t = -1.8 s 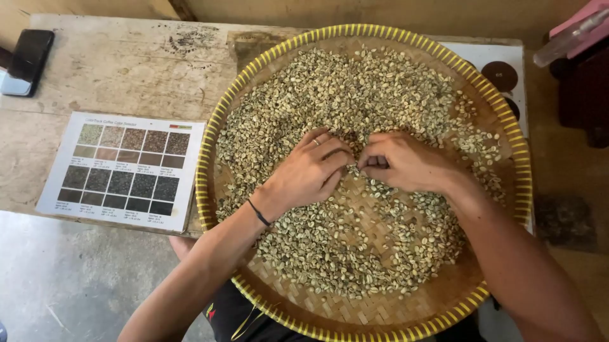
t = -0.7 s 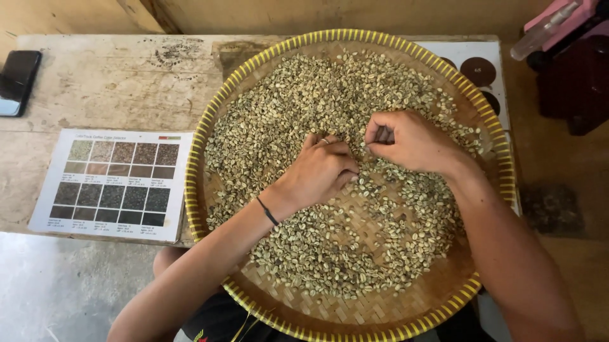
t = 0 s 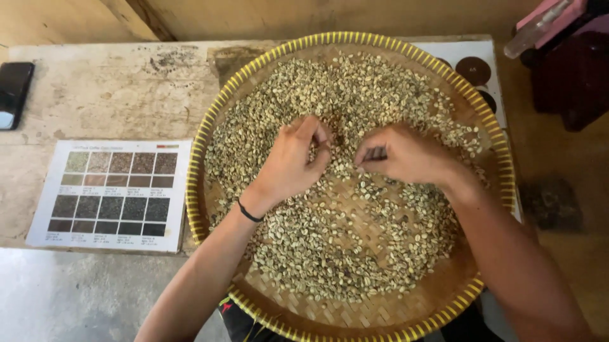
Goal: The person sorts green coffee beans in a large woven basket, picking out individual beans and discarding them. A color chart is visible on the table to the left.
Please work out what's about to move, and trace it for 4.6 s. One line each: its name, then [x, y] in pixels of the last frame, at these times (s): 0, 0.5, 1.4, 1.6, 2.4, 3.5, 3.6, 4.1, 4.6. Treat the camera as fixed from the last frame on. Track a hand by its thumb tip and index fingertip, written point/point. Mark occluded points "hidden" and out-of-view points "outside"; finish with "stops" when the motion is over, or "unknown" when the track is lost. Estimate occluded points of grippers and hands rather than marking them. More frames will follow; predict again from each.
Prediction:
left hand: [326, 146]/[325, 144] [327, 138]/[327, 134] [333, 139]/[351, 150] [329, 138]/[334, 150] [318, 132]/[324, 147] [314, 125]/[350, 136] [318, 127]/[353, 140] [314, 129]/[308, 148] [314, 131]/[312, 147]
right hand: [362, 168]/[356, 170] [355, 176]/[354, 176] [342, 162]/[333, 158] [359, 135]/[349, 133] [380, 167]/[382, 167] [375, 157]/[374, 150] [367, 147]/[364, 141] [368, 152]/[363, 157] [364, 159]/[362, 163]

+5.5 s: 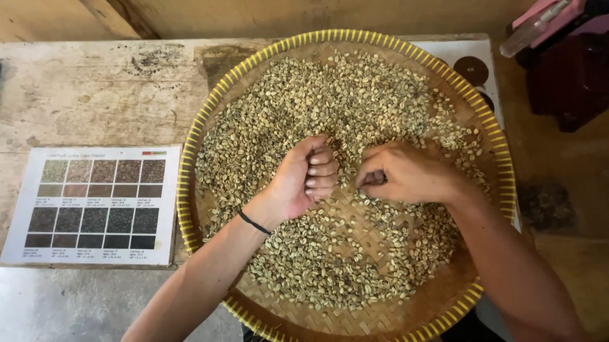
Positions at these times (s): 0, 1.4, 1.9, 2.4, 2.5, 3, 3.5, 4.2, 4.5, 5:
small bunch of dark coffee beans: hidden [324, 174] hidden hidden hidden hidden hidden [318, 174] [308, 176] [318, 183]
left hand: [323, 136]/[311, 162] [318, 139]/[343, 155] [278, 118]/[271, 143] [289, 125]/[283, 149] [291, 126]/[284, 149] [294, 126]/[286, 148] [289, 124]/[284, 148] [315, 137]/[340, 152] [317, 142]/[322, 162] [330, 147]/[333, 170]
right hand: [368, 188]/[369, 192] [346, 161]/[340, 160] [342, 167]/[339, 168] [335, 180]/[334, 174] [335, 182]/[334, 172] [337, 183]/[337, 177] [337, 181]/[334, 178] [336, 169]/[331, 164] [361, 151]/[350, 147] [384, 201]/[383, 200]

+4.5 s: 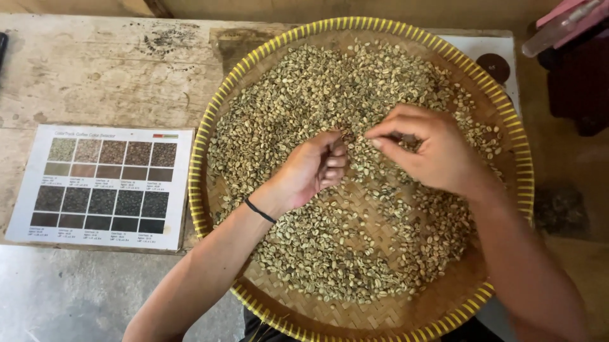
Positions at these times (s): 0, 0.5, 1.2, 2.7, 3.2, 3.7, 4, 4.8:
small bunch of dark coffee beans: [324, 167] [333, 174] [362, 190] [363, 191] hidden hidden hidden hidden
left hand: [334, 132]/[338, 153] [347, 139]/[349, 161] [368, 149]/[389, 178] [369, 155]/[388, 180] [331, 123]/[317, 146] [263, 88]/[250, 116] [265, 90]/[254, 118] [301, 138]/[297, 146]
right hand: [381, 144]/[370, 138] [398, 196]/[397, 195] [381, 188]/[378, 186] [388, 192]/[384, 184] [427, 157]/[416, 154] [346, 236]/[325, 240] [300, 253]/[274, 237] [339, 163]/[333, 161]

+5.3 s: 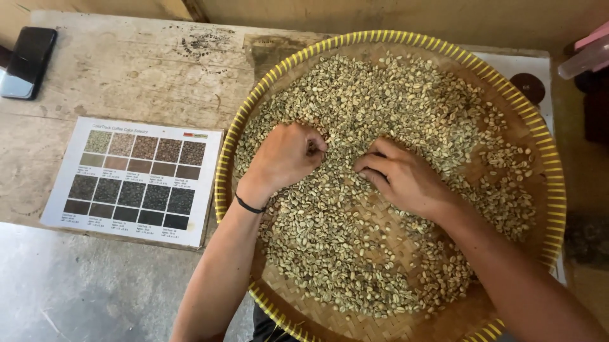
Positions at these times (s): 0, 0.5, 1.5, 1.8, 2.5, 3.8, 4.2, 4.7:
left hand: [321, 158]/[324, 154] [320, 158]/[322, 150] [320, 155]/[320, 156] [330, 149]/[327, 148] [363, 146]/[368, 152] [353, 140]/[369, 155] [326, 115]/[318, 140] [327, 118]/[320, 143]
right hand: [367, 176]/[361, 174] [377, 166]/[377, 158] [346, 187]/[343, 183] [361, 171]/[355, 169] [392, 143]/[382, 140] [364, 168]/[352, 156] [370, 180]/[362, 182] [363, 187]/[358, 190]

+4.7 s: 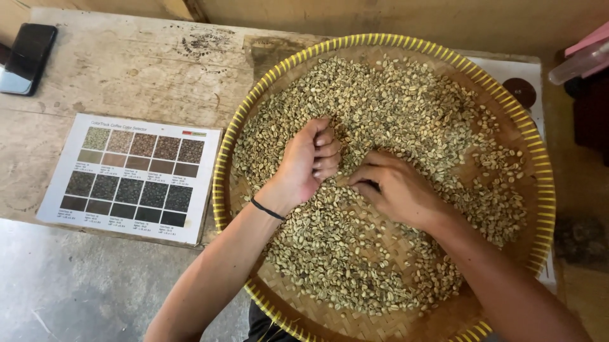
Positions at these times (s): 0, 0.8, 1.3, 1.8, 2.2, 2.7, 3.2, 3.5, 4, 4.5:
small bunch of dark coffee beans: hidden [343, 167] [321, 154] [323, 154] [334, 155] [347, 169] [330, 155] [327, 153] [323, 151] [319, 148]
left hand: [325, 118]/[317, 142] [341, 130]/[363, 150] [326, 123]/[327, 141] [329, 126]/[332, 141] [326, 121]/[346, 133] [344, 133]/[367, 149] [331, 132]/[338, 146] [321, 119]/[316, 140] [320, 119]/[315, 141] [321, 121]/[324, 138]
right hand: [359, 185]/[354, 189] [376, 154]/[363, 150] [370, 187]/[368, 182] [368, 184]/[366, 183] [367, 186]/[371, 180] [363, 170]/[364, 163] [357, 191]/[343, 174] [351, 203]/[349, 199] [348, 204]/[350, 199] [354, 193]/[352, 195]

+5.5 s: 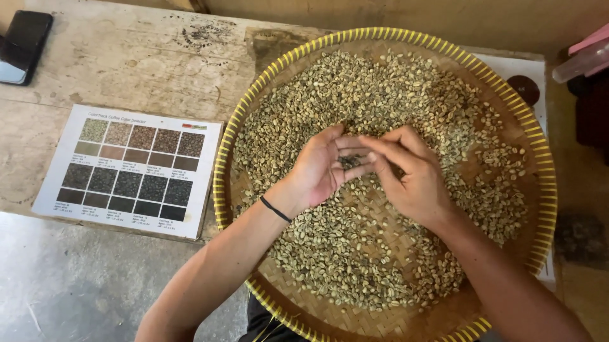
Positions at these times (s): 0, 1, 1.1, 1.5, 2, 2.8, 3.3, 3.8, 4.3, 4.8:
left hand: [338, 127]/[370, 140] [295, 95]/[285, 128] [296, 96]/[286, 129] [299, 98]/[290, 129] [300, 99]/[290, 129] [311, 107]/[301, 133] [313, 109]/[303, 133] [313, 109]/[303, 133] [312, 108]/[304, 133] [316, 110]/[307, 134]
right hand: [375, 154]/[365, 145] [362, 175]/[356, 178] [368, 169]/[359, 169] [333, 261]/[295, 238] [417, 116]/[412, 109] [354, 169]/[350, 164] [352, 179]/[351, 175] [351, 182]/[350, 178] [344, 187]/[344, 183] [338, 186]/[339, 184]

